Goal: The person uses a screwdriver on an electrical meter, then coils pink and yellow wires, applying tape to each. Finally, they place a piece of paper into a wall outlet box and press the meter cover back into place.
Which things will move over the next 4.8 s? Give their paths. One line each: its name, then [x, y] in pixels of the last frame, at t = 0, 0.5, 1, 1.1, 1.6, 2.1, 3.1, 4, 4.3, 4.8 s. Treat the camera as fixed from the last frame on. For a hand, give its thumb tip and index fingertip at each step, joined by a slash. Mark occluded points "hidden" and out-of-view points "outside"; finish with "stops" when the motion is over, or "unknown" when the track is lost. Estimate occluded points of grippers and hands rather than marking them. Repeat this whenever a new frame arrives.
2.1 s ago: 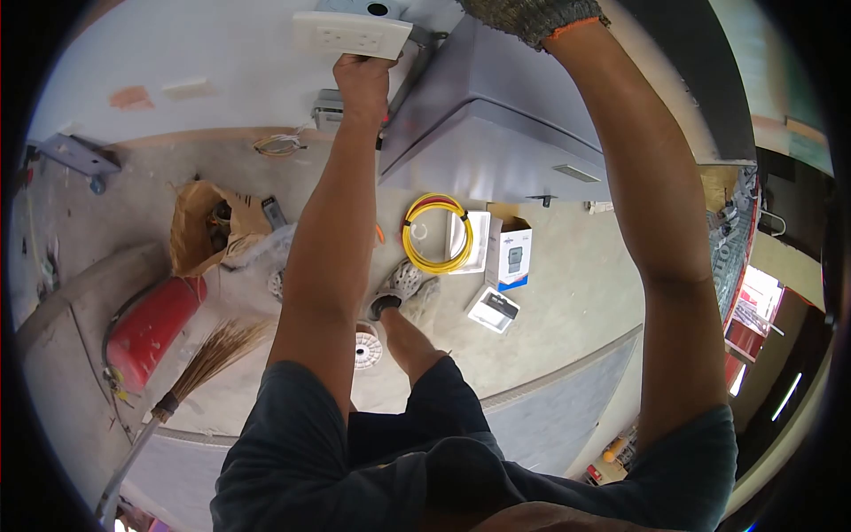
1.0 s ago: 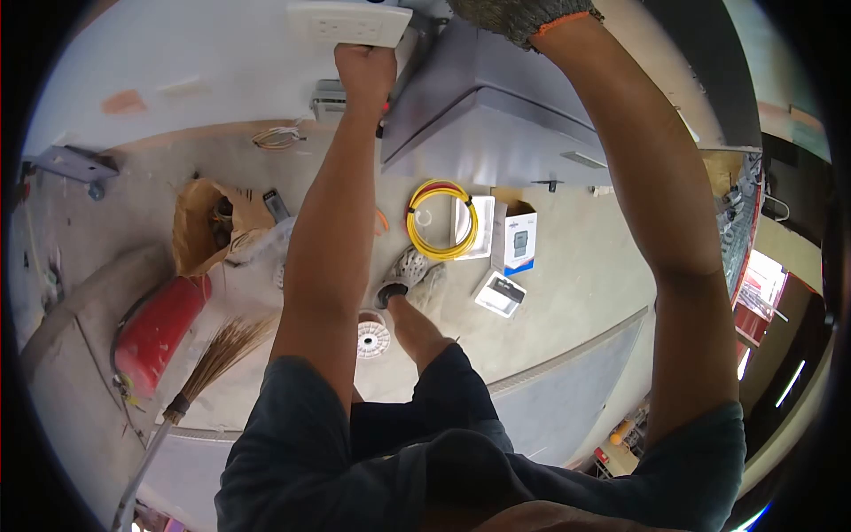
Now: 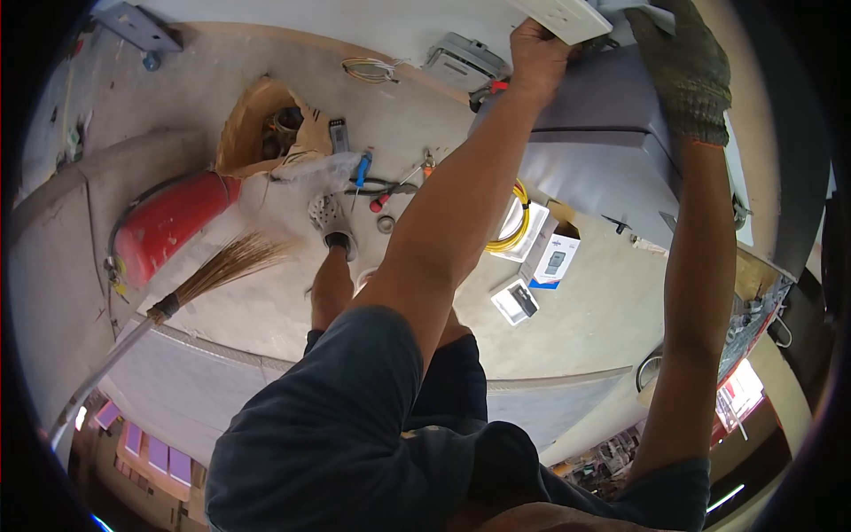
folded white paper: [657, 17] [647, 17] [632, 8] [633, 7] [620, 9] [636, 15] hidden [474, 253] [485, 248] [457, 191]
left hand: [577, 32]/[576, 28] [572, 34]/[573, 16] [557, 33]/[557, 21] [559, 34]/[560, 26] [531, 37]/[528, 31] [536, 22]/[535, 15] [496, 50]/[486, 45] [431, 281]/[441, 265] [463, 289]/[471, 273] [443, 212]/[443, 213]
right hand: [643, 18]/outside [638, 11]/[666, 2] [644, 15]/[657, 14] [641, 16]/[655, 19] [658, 17]/[658, 11] [681, 21]/[679, 16] [700, 23]/[702, 18] [468, 268]/[471, 252] [477, 283]/[479, 261] [460, 225]/[454, 217]

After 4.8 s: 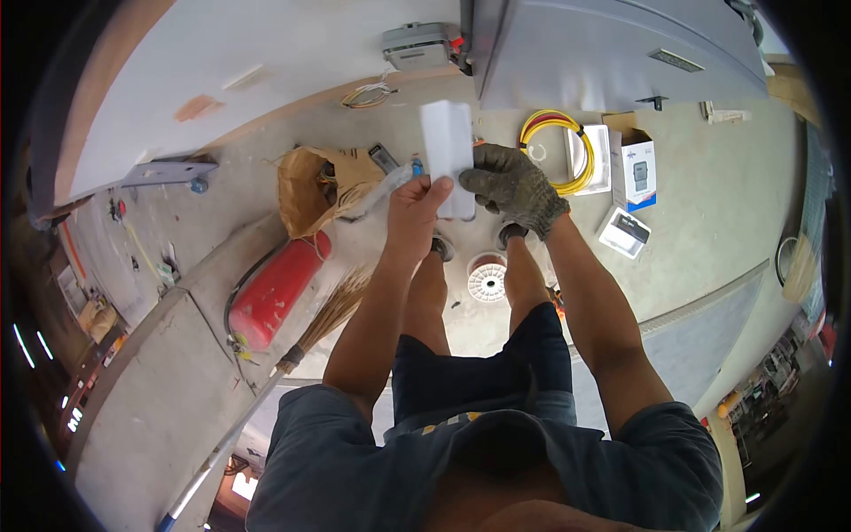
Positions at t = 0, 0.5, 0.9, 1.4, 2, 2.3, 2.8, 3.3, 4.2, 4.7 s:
folded white paper: [448, 157] [390, 121] [412, 17] [436, 14] [444, 14] [439, 12] [438, 14] [440, 1] stops
left hand: [447, 181]/[453, 182] [419, 131]/[402, 114] [416, 31]/[415, 22] [422, 17]/[420, 7] [423, 16]/[424, 10] [415, 15]/[419, 11] [416, 15]/[421, 9] [444, 6]/outside outside outside
right hand: [463, 185]/[460, 181] [428, 161]/[434, 148] [433, 37]/[452, 23] [447, 19]/[459, 14] [453, 20]/[457, 14] [455, 22]/[459, 14] [454, 20]/[455, 17] [431, 136]/[440, 118] [520, 215]/[522, 200] outside

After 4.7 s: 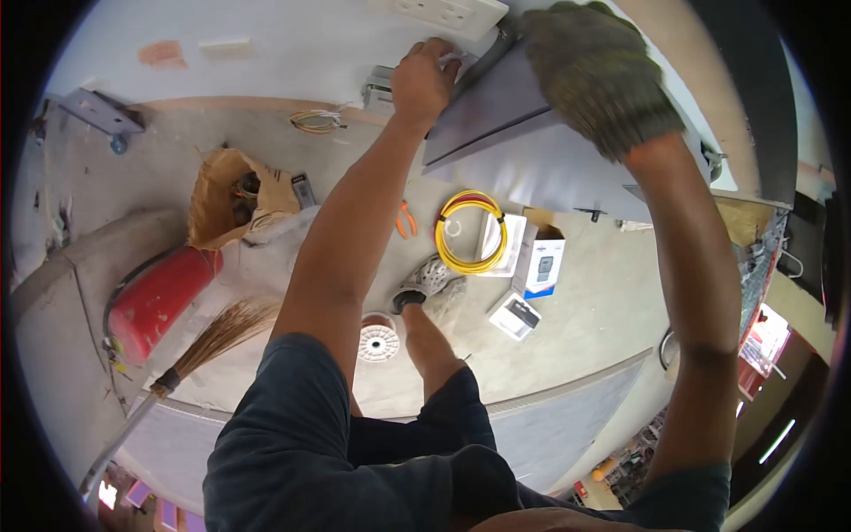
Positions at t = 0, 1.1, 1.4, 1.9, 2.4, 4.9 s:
left hand: [459, 63]/[446, 50] [473, 87]/[465, 67] [471, 88]/[443, 64] [471, 90]/[453, 66] [425, 94]/[423, 75] [366, 93]/[361, 78]
right hand: [545, 40]/[546, 22] [505, 20]/[504, 2] [508, 21]/[509, 8] [510, 18]/[510, 7] outside [524, 193]/[556, 159]

